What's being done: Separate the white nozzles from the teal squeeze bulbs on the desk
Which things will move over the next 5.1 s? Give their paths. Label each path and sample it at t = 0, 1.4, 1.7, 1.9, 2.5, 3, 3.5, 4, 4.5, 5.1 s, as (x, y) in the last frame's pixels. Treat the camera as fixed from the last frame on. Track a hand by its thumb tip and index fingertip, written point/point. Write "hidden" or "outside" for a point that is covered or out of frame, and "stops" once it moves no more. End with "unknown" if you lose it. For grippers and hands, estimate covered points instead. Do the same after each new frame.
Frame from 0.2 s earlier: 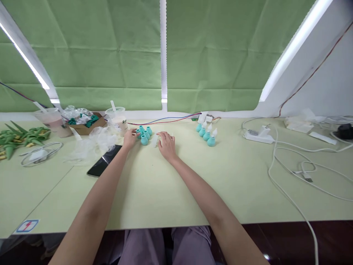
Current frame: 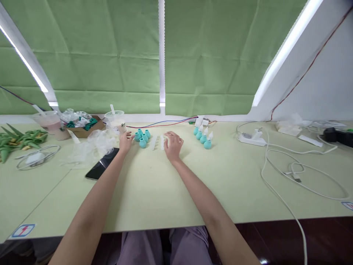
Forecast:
teal squeeze bulb: (208, 144) (151, 148) (135, 140) (136, 141) stops
white nozzle: (211, 136) (164, 142) (176, 141) (174, 141) (176, 141) (159, 143) (157, 147) stops
left hand: (134, 135)/(132, 133) (153, 147)/(151, 145) (135, 136)/(132, 134) (135, 137)/(132, 135) (137, 138)/(131, 134) (161, 146)/(162, 142) (157, 147)/(157, 150) stops
right hand: (168, 139)/(166, 134) (164, 140)/(163, 137) (175, 139)/(176, 136) (173, 140)/(173, 139) (176, 139)/(174, 139) (161, 142)/(161, 142) (158, 146)/(157, 147) (160, 145)/(159, 146) (159, 145)/(158, 146) (160, 144)/(161, 143)

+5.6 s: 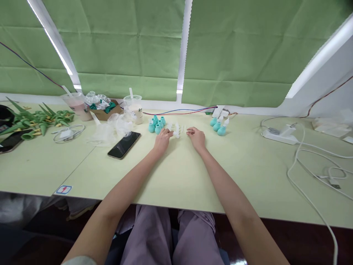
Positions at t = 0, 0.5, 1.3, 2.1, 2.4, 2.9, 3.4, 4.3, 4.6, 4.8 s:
teal squeeze bulb: (152, 128) (152, 128) (152, 128) (152, 128) (151, 127) (157, 124) (179, 136) (178, 135) (173, 133) (171, 131)
left hand: (171, 135)/(174, 135) (169, 135)/(174, 134) (173, 133)/(171, 135) (150, 124)/(143, 119) (154, 128)/(149, 123) (159, 122)/(160, 121) (180, 133)/(182, 135) (182, 134)/(182, 134) (175, 132)/(177, 133) (173, 130)/(174, 131)
right hand: (188, 133)/(187, 131) (183, 131)/(180, 132) (175, 138)/(173, 133) (179, 138)/(179, 138) (179, 137)/(179, 135) (181, 133)/(179, 132) (186, 131)/(184, 131) (191, 128)/(190, 131) (207, 122)/(204, 124) (195, 128)/(195, 130)

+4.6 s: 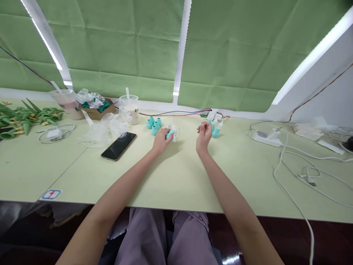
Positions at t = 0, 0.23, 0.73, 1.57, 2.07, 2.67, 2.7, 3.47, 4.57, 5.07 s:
teal squeeze bulb: (170, 134) (168, 132) (164, 131) (169, 134) (168, 133) (145, 128) stops
teal squeeze bulb: (216, 132) (216, 132) (216, 132) (216, 132) (216, 132) (216, 132) (216, 132) (216, 132) (195, 123) (176, 140)
white nozzle: (220, 125) (220, 125) (220, 125) (220, 125) (220, 125) (220, 125) (220, 125) (220, 125) (204, 120) (186, 135)
left hand: (172, 133)/(173, 134) (170, 131)/(170, 132) (166, 130)/(167, 131) (173, 134)/(173, 132) (170, 132)/(168, 132) (146, 125)/(143, 124) (146, 125)/(144, 124) (146, 127)/(145, 125) (168, 130)/(167, 120) (180, 140)/(180, 136)
right hand: (203, 125)/(200, 126) (191, 130)/(191, 132) (184, 135)/(183, 135) (174, 131)/(173, 129) (193, 122)/(192, 121) (164, 137)/(164, 138) (164, 137)/(164, 137) (162, 140)/(163, 135) (203, 120)/(203, 117) (185, 133)/(186, 134)

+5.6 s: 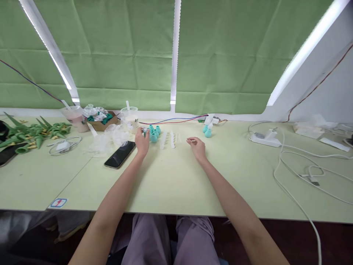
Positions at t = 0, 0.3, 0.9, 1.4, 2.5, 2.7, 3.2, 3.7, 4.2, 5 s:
white nozzle: (189, 141) (187, 143) (186, 143) (177, 144) stops
left hand: (149, 130)/(147, 129) (144, 131)/(142, 131) (146, 136)/(143, 136) (169, 142)/(169, 137) (176, 144)/(177, 149) (176, 144)/(176, 149) (174, 146)/(175, 151) (175, 146)/(175, 151) (173, 146)/(174, 152) (171, 145)/(173, 145)
right hand: (188, 140)/(187, 140) (185, 142)/(185, 143) (184, 143)/(187, 142) (177, 145)/(180, 144) (177, 144)/(176, 143) (177, 144)/(176, 143) (177, 144)/(177, 142) (177, 144)/(176, 144) (177, 144)/(177, 146) (185, 140)/(185, 139)

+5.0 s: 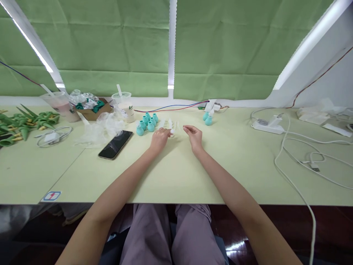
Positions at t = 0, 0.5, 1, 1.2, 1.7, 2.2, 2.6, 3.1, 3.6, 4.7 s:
teal squeeze bulb: (140, 130) (140, 130) (140, 130) (140, 130) (140, 130) (140, 130) (140, 130) (140, 130) (139, 130) (163, 132)
white nozzle: (173, 132) (167, 136) stops
left hand: (169, 134)/(171, 134) (161, 130)/(166, 127) (165, 129)/(166, 130) (165, 129)/(166, 130) (166, 129)/(165, 130) (165, 129)/(165, 130) (166, 127)/(168, 129) (153, 119)/(152, 115) (139, 124)/(130, 119) (168, 131)/(167, 131)
right hand: (184, 128)/(183, 127) (179, 130)/(177, 131) (177, 129)/(176, 131) (178, 128)/(177, 128) (176, 130)/(175, 131) (177, 129)/(176, 129) (173, 127)/(170, 124) (171, 131)/(169, 130) (173, 138)/(173, 138) (171, 130)/(166, 130)

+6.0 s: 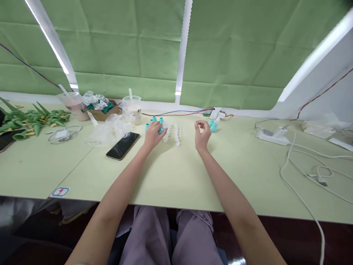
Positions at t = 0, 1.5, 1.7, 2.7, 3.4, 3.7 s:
teal squeeze bulb: (161, 130) (148, 134) stops
teal squeeze bulb: (214, 127) (214, 127) (214, 127) (214, 127) (208, 130) (182, 139)
white nozzle: (218, 120) (218, 120) (218, 120) (218, 120) (215, 129) (191, 138)
left hand: (166, 129)/(164, 130) (151, 133)/(147, 126) (151, 132)/(147, 129) (145, 123)/(143, 118) (163, 130)/(160, 121) (184, 139)/(182, 125)
right hand: (198, 124)/(196, 124) (189, 140)/(189, 139) (189, 139)/(188, 139) (213, 129)/(224, 124) (212, 127)/(212, 125) (188, 137)/(188, 134)

